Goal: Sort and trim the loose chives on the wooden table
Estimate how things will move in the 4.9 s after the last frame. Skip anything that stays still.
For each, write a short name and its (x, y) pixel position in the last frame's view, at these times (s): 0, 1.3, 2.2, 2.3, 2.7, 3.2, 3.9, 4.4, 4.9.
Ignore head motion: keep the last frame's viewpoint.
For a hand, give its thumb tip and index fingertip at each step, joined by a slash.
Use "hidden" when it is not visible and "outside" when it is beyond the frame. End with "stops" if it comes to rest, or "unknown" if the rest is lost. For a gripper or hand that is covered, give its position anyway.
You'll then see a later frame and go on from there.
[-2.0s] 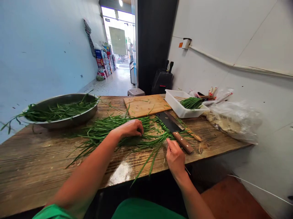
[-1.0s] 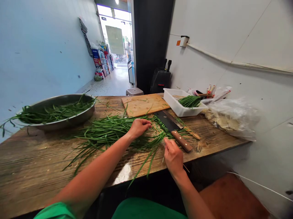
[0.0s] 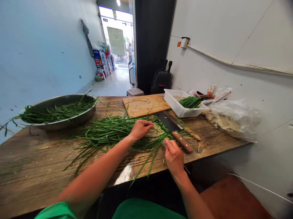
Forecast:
bunch of chives on a bamboo skewer: (153, 144) (157, 116) (131, 134) (134, 148) (144, 153) stops
left hand: (153, 127)/(154, 127) (132, 129)/(137, 128) (118, 150)/(129, 134) unknown
right hand: (168, 145)/(164, 139) (178, 107)/(173, 101) (160, 123)/(156, 117) (162, 139)/(158, 133) (168, 146)/(164, 141) stops

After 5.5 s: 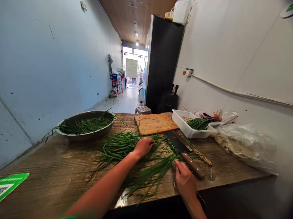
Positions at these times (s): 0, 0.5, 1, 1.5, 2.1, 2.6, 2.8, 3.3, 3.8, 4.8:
single chive stalk: hidden hidden hidden (142, 135) (124, 120) (127, 120) hidden hidden hidden hidden
left hand: (153, 145)/(155, 144) (155, 144)/(157, 143) (159, 141)/(160, 141) (153, 130)/(153, 130) (121, 110)/(118, 111) (124, 109)/(123, 106) (147, 124)/(149, 121) (159, 142)/(160, 143) (162, 144)/(163, 144) (161, 143)/(162, 143)

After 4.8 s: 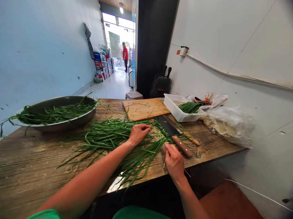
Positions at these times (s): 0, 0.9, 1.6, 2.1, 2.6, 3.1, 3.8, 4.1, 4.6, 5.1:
left hand: (150, 129)/(151, 128) (151, 131)/(152, 130) (151, 129)/(152, 129) (150, 134)/(151, 135) (150, 129)/(150, 129) (150, 129)/(152, 129) (156, 138)/(158, 138) (149, 136)/(149, 137) (148, 134)/(148, 135) (149, 130)/(150, 131)

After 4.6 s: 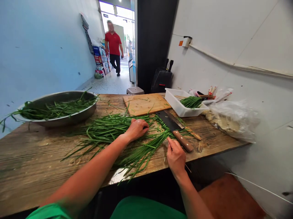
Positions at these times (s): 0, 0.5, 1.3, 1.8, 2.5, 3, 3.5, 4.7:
left hand: (148, 129)/(148, 130) (149, 125)/(151, 126) (150, 125)/(152, 124) (157, 132)/(159, 132) (147, 126)/(147, 126) (148, 123)/(149, 123) stops
right hand: (170, 144)/(167, 138) (169, 144)/(165, 139) (169, 145)/(165, 139) (169, 143)/(165, 137) (168, 136)/(165, 134) (167, 137)/(163, 134) stops

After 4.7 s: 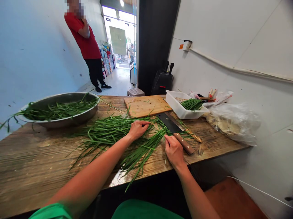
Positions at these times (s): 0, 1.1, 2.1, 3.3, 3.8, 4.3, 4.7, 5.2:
left hand: (148, 126)/(150, 124) (149, 123)/(150, 124) (149, 124)/(149, 123) (148, 129)/(151, 121) (146, 127)/(144, 128) (148, 125)/(148, 126) (149, 125)/(148, 124) (150, 126)/(150, 126)

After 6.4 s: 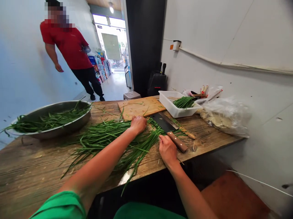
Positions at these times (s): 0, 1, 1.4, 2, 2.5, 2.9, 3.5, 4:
left hand: (146, 125)/(146, 126) (147, 125)/(148, 125) (152, 135)/(154, 134) (144, 124)/(145, 123) (147, 126)/(146, 125) (146, 126)/(146, 125) (146, 126)/(146, 125) (141, 124)/(143, 124)

